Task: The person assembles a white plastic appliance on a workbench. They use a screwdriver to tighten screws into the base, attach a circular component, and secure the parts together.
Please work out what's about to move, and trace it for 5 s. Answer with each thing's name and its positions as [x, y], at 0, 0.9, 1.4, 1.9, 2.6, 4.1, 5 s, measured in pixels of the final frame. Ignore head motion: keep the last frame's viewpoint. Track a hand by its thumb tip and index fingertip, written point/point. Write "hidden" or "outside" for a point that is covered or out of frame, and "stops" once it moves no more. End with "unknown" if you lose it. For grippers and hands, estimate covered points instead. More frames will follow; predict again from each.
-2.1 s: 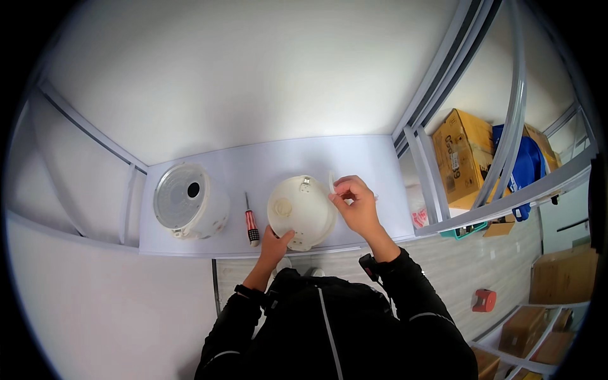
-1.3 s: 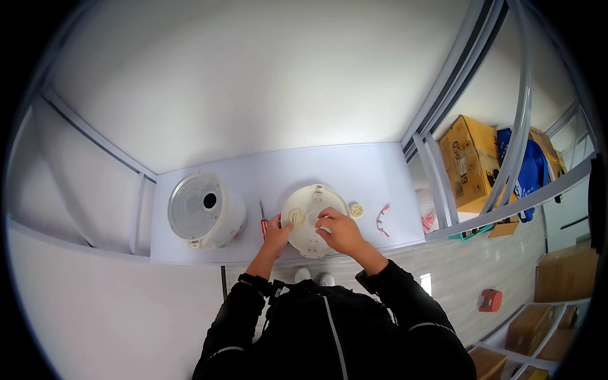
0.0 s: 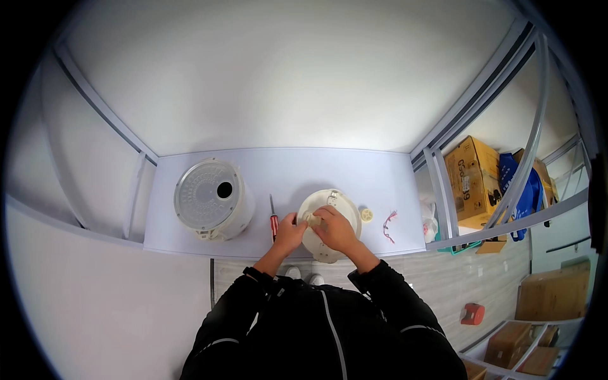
white round plastic lid: [329, 223] [327, 224] [327, 226] [326, 225] [326, 226] [334, 192] [334, 192]
small cream round valve cap: [367, 215] [367, 215] [367, 215] [367, 215] [364, 216] [360, 199] [354, 204]
translucent sealing ring: [313, 219] [311, 220] [310, 220] [308, 221] [308, 220] [315, 195] [316, 199]
left hand: [305, 221]/[302, 214] [302, 217]/[297, 210] [305, 219]/[298, 213] [308, 231]/[298, 209] [308, 228]/[302, 214] [323, 221]/[317, 196] [325, 226]/[318, 199]
right hand: [314, 228]/[314, 218] [315, 230]/[316, 215] [321, 229]/[319, 224] [323, 230]/[319, 225] [363, 222]/[365, 208] [357, 212]/[363, 187] [367, 197]/[356, 189]

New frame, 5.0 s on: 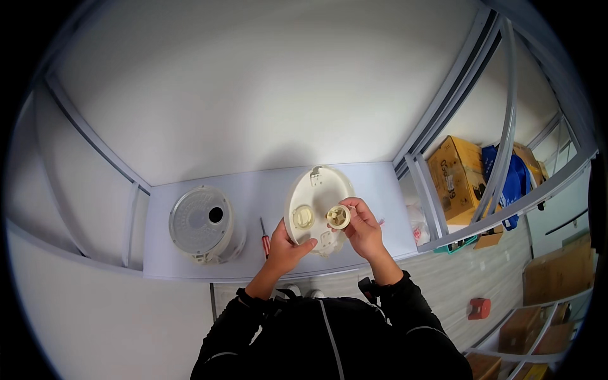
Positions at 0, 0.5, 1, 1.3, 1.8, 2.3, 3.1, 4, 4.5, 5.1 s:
small cream round valve cap: [338, 217] [339, 213] [330, 214] [326, 217] [320, 223] [308, 228] [304, 229] [311, 220] [314, 215] [317, 217]
right hand: [350, 209]/[340, 203] [352, 206]/[344, 203] [335, 221]/[333, 205] [329, 229]/[329, 210] [324, 238]/[325, 222] [312, 242]/[310, 222] [307, 242]/[309, 222] [307, 227]/[318, 214] [313, 229]/[316, 209] [313, 228]/[319, 210]

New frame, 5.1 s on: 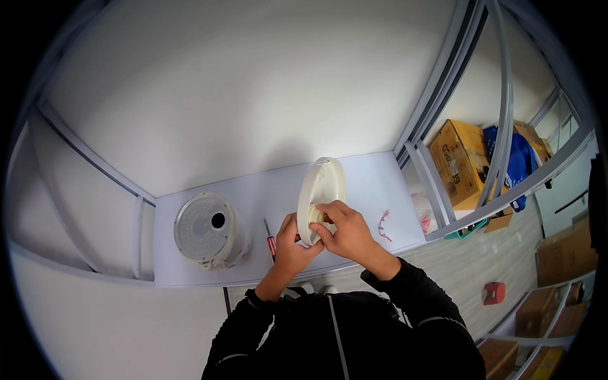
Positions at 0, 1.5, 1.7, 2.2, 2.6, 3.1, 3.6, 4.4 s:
white round plastic lid: [321, 198] [316, 232] [317, 237] [323, 245] [322, 239] [344, 247] [314, 229] [318, 233]
small cream round valve cap: [315, 215] [296, 230] [298, 232] [304, 239] [310, 239] [302, 233] [294, 227] [300, 232]
left hand: [324, 237]/[313, 213] [286, 233]/[288, 224] [286, 234]/[289, 226] [293, 240]/[296, 233] [302, 243]/[298, 231] [320, 263]/[329, 249] [286, 232]/[294, 231] [295, 237]/[306, 241]
right hand: [313, 227]/[318, 208] [369, 228]/[376, 221] [372, 233]/[382, 224] [374, 237]/[384, 230] [372, 227]/[381, 218] [357, 234]/[359, 215] [353, 231]/[355, 225] [381, 231]/[382, 227]

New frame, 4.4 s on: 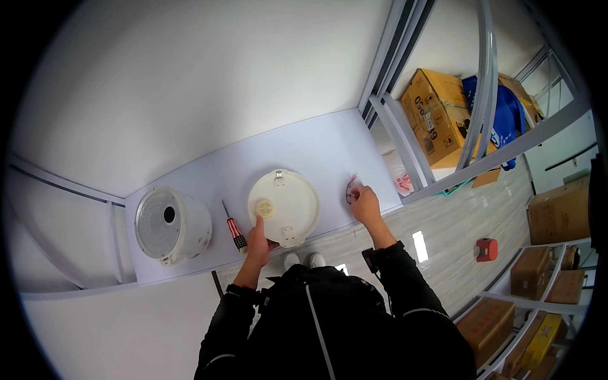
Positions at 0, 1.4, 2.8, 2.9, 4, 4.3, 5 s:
small cream round valve cap: [263, 208] [265, 207] [266, 209] [266, 208] [281, 192] [284, 194] [288, 192]
left hand: [258, 215]/[272, 217] [280, 229]/[272, 219] [279, 230]/[264, 223] [281, 230]/[265, 222] [298, 233]/[294, 214] [297, 238]/[296, 216] [295, 237]/[299, 217]
right hand: [352, 197]/[353, 192] [348, 198]/[352, 194] [352, 192]/[352, 191] [352, 188]/[353, 188] [313, 228]/[311, 224] [317, 218]/[314, 215] [313, 220]/[311, 220]

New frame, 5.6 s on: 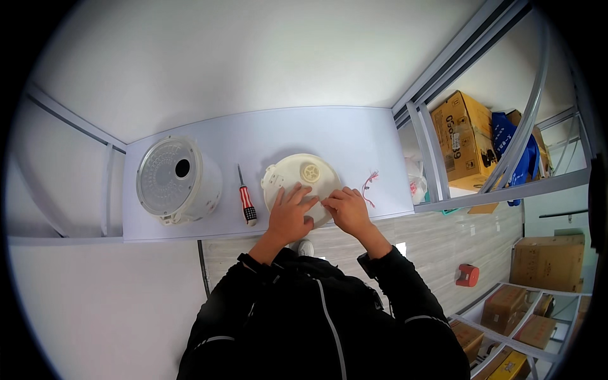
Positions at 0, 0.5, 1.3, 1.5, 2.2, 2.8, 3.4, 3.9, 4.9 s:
red and black screwdriver: [245, 197] [245, 197] [244, 194] [244, 195] [319, 184] [347, 194] [356, 204] [342, 204] [342, 201]
left hand: [307, 220]/[316, 200] [307, 219]/[316, 198] [255, 197]/[247, 190] [254, 205]/[237, 193] [321, 211]/[304, 176] [324, 231]/[318, 201] [324, 223]/[317, 201] stops
right hand: [329, 208]/[325, 206] [330, 206]/[326, 204] [328, 201]/[328, 195] [329, 197]/[329, 191] [313, 204]/[314, 186] [349, 209]/[353, 188] [356, 209]/[365, 192] [342, 209]/[349, 190] [342, 207]/[349, 188]

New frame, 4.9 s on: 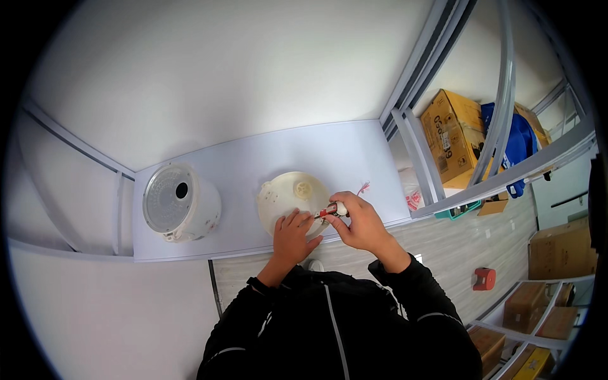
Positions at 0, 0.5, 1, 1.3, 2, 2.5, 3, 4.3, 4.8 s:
right hand: [329, 217]/[333, 198] [329, 217]/[333, 198] [332, 218]/[334, 197] [331, 218]/[328, 196] [308, 215]/[314, 188] [320, 204]/[328, 182] [318, 203]/[325, 186] [317, 207]/[324, 189] [323, 211]/[327, 194]

